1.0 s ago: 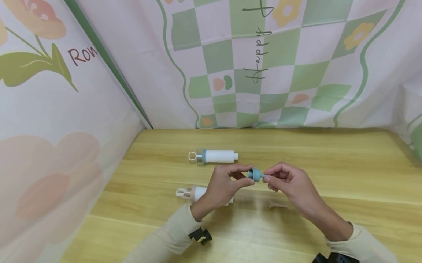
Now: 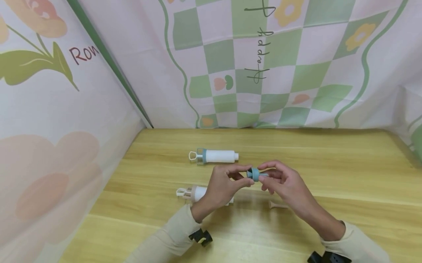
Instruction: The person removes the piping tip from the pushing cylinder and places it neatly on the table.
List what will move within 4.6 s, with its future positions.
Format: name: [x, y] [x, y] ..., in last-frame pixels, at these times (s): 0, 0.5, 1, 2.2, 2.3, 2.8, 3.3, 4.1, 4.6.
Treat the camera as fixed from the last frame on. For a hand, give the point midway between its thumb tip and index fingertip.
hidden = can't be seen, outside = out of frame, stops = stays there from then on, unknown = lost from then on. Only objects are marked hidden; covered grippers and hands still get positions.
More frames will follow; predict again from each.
blue piping tip: [258, 175] [260, 175] [253, 166] [266, 146] [268, 145] [274, 150] [277, 157] [277, 161] [276, 161]
blue screw ring: [255, 175] [257, 175] [267, 170] [298, 149] [299, 148] [296, 151] [295, 157] [293, 161] [293, 161]
left hand: [262, 175] [263, 175] [258, 167] [270, 146] [271, 146] [277, 152] [280, 158] stops
right hand: [267, 173] [268, 173] [279, 169] [306, 146] [307, 147] [304, 151] [303, 156] [299, 160] [301, 159]

